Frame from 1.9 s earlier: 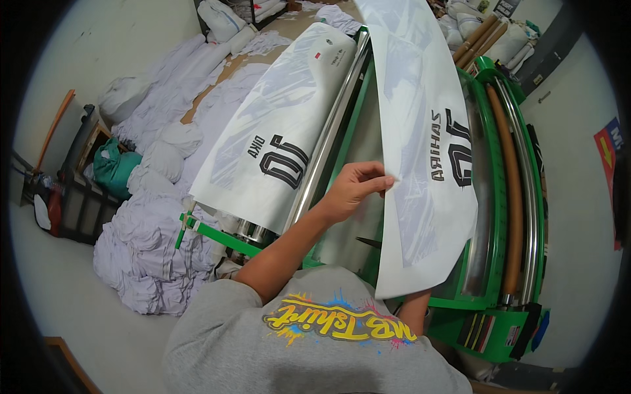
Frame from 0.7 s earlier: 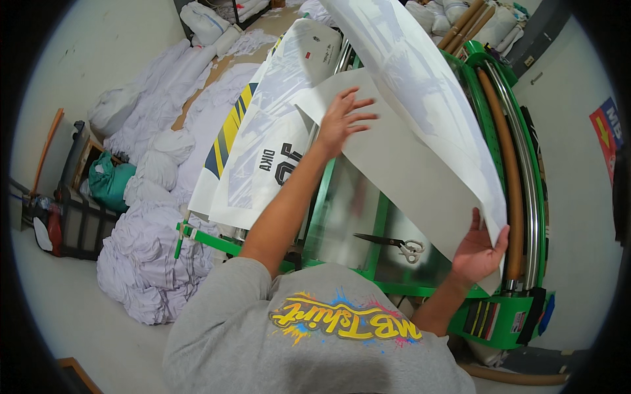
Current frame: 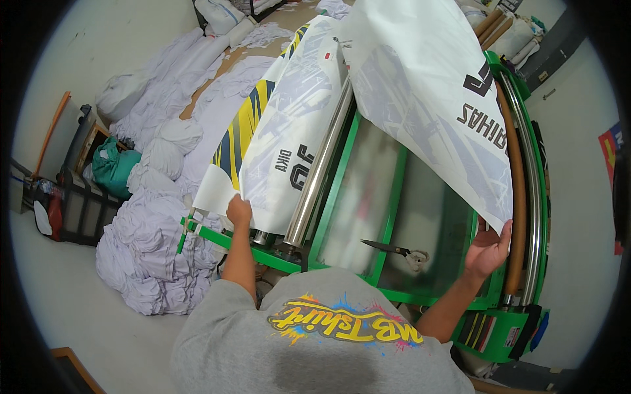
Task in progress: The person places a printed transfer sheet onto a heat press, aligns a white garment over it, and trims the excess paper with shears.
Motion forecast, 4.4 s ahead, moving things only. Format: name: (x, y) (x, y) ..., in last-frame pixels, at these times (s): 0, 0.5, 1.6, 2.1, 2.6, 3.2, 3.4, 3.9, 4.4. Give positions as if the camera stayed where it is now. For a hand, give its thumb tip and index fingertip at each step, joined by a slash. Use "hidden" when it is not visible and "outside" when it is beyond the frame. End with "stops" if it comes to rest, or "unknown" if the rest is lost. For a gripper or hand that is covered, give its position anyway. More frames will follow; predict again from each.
printed transfer sheet (ZAHIRA 10): (429, 84) (434, 84) (454, 65) (467, 48) (439, 74) (403, 94) (395, 102) (384, 123) (398, 131)
printed transfer sheet (DIKA 10): (294, 126) (259, 121) (275, 124) (279, 123) (288, 131) stops
left hand: (249, 200)/(240, 201) (163, 150)/(157, 153) (199, 177)/(195, 180) (211, 183)/(202, 179) (292, 210)/(282, 196) (310, 205)/(301, 191) (327, 198)/(318, 184) (328, 207)/(321, 184) (339, 216)/(340, 197)
right hand: (513, 224)/(506, 204) (511, 218)/(507, 201) (526, 191)/(521, 182) (531, 122)/(526, 117) (440, 157)/(443, 165) (438, 203)/(439, 198) (442, 232)/(442, 219) (463, 255)/(460, 251) (403, 254)/(418, 249)

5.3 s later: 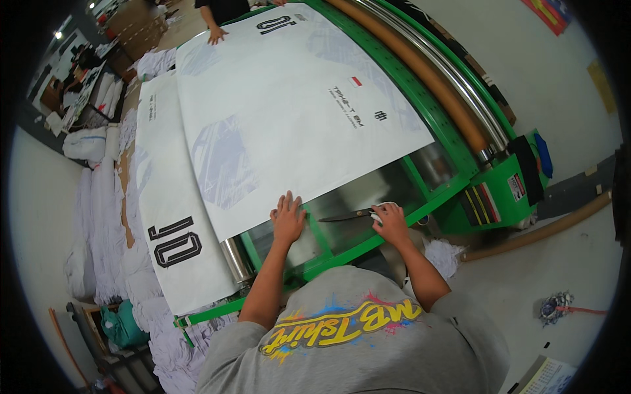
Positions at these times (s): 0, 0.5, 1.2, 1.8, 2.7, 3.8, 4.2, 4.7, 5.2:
printed transfer sheet (ZAHIRA 10): (291, 108) (312, 103) (312, 100) (310, 107) (304, 111) (298, 116) (307, 107) (313, 108) (315, 108)
white-handled shears: (365, 213) (415, 206) (540, 176) stops
black cloth: (527, 169) (527, 169) (527, 169) (524, 169) (446, 125) (403, 78) (456, 151) (455, 173) (560, 165)
left hand: (304, 212)/(298, 199) (306, 211)/(295, 203) (303, 211)/(289, 206) (306, 212)/(291, 206) (311, 220)/(296, 216) (316, 228)/(301, 223) (313, 219)/(299, 213) (312, 214)/(299, 208) (309, 214)/(295, 208)
right hand: (377, 222)/(374, 208) (422, 217)/(424, 208) (539, 173)/(542, 178) (511, 166)/(516, 156) (430, 128)/(429, 114) (387, 75)/(386, 65) (443, 149)/(445, 135) (452, 177)/(450, 176) (576, 182)/(574, 173)

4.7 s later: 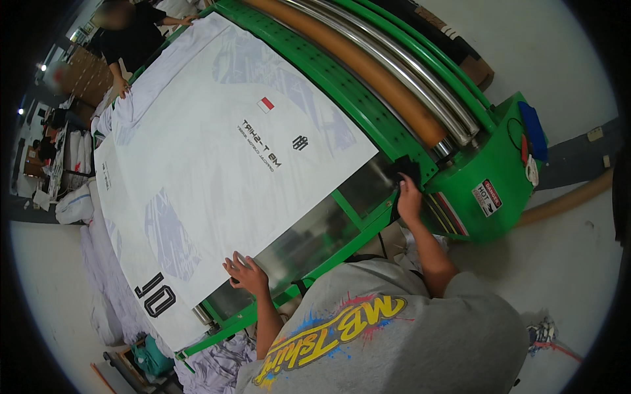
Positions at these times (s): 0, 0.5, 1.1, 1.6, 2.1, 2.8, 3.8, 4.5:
printed transfer sheet (ZAHIRA 10): (222, 148) (232, 147) (213, 167) (193, 175) (183, 185) (178, 182) (204, 190) (201, 191)
black cloth: (404, 177) (555, 161) (504, 172) stops
right hand: (401, 183)/(400, 179) (579, 186)/(576, 168) (422, 156)/(432, 137) (346, 175)/(351, 155) stops

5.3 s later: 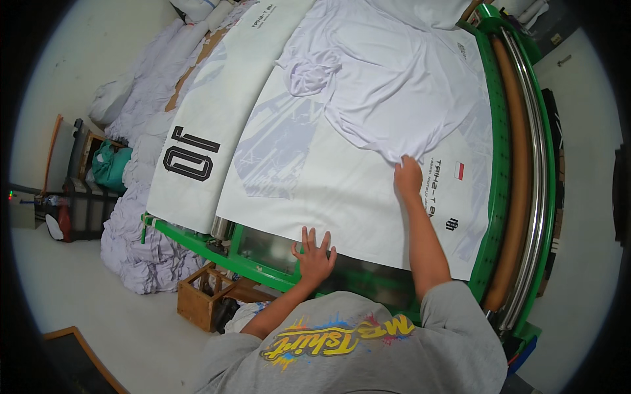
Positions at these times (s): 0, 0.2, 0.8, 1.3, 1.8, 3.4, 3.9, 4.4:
printed transfer sheet (ZAHIRA 10): (350, 172) (348, 176) (355, 230) (355, 251) (364, 303) hidden hidden hidden
white fabric panel: (380, 74) (386, 86) (462, 228) (471, 304) (450, 242) (436, 264) (425, 251) (421, 249)
left hand: (333, 249)/(327, 233) (333, 247)/(327, 231) (332, 237)/(326, 213) (328, 233)/(317, 218) (301, 147)/(322, 144) (238, 222)/(246, 216) (232, 223)/(239, 219) (222, 211)/(226, 208)
right hand: (399, 164)/(402, 158) (405, 215)/(408, 208) (456, 300)/(466, 297) (452, 333)/(453, 326) (459, 352)/(463, 346) (480, 292)/(476, 287) (454, 279)/(455, 276) (456, 288)/(460, 290)

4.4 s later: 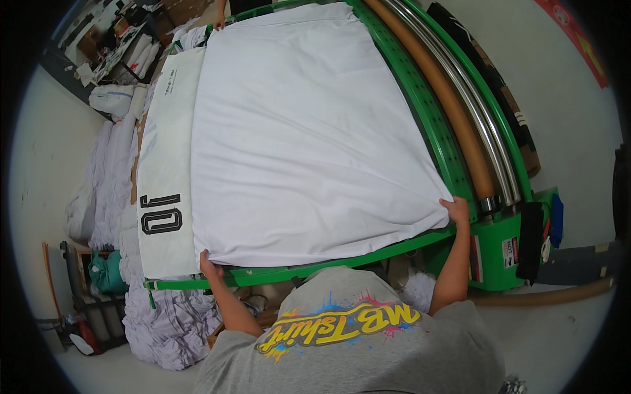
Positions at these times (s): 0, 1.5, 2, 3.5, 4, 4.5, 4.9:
white fabric panel: (306, 138) (292, 138) (296, 136) stops
left hand: (204, 247)/(208, 245) (212, 247)/(216, 250) (222, 246)/(215, 246) (231, 246)/(222, 248) stops
right hand: (440, 200)/(447, 201) (401, 177)/(414, 160) (396, 178)/(406, 163) unknown

